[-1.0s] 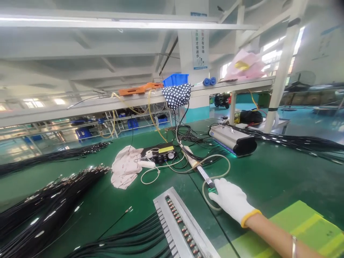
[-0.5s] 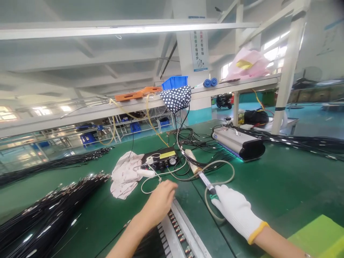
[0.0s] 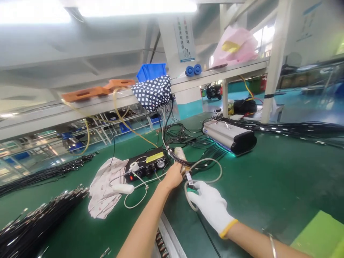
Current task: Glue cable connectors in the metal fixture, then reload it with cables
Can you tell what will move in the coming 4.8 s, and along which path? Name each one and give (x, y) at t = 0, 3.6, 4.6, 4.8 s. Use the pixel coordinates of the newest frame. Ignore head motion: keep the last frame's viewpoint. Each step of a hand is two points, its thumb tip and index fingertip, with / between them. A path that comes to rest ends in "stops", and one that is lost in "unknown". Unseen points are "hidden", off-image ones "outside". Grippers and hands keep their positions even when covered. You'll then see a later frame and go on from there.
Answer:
glue dispenser syringe with green clip: (188, 176) (193, 170) stops
slotted metal fixture lid: (166, 242) (155, 187) (161, 183) (161, 183)
left hand: (182, 172)/(186, 163) (147, 247)/(149, 246) (164, 226)/(145, 247) (159, 227)/(143, 246)
right hand: (192, 194)/(194, 189) (185, 206)/(181, 200) (180, 207)/(175, 200) (181, 207)/(176, 200)

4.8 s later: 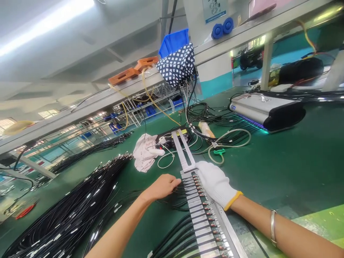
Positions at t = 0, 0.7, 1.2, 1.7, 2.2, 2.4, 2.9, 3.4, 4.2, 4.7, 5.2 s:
bunch of black cables with connectors: (164, 198) (162, 197) (164, 209) (156, 206) (169, 220) (167, 225) (161, 232) (168, 239) (158, 231) (177, 256) (183, 243)
left hand: (183, 180)/(172, 189) (175, 182)/(168, 192) (186, 206)/(175, 208) (179, 211)/(170, 215) (188, 226)/(177, 226) (187, 228)/(176, 230) (183, 237)/(175, 244) (191, 249)/(186, 242) (178, 243)/(175, 255) outside outside/(196, 214)

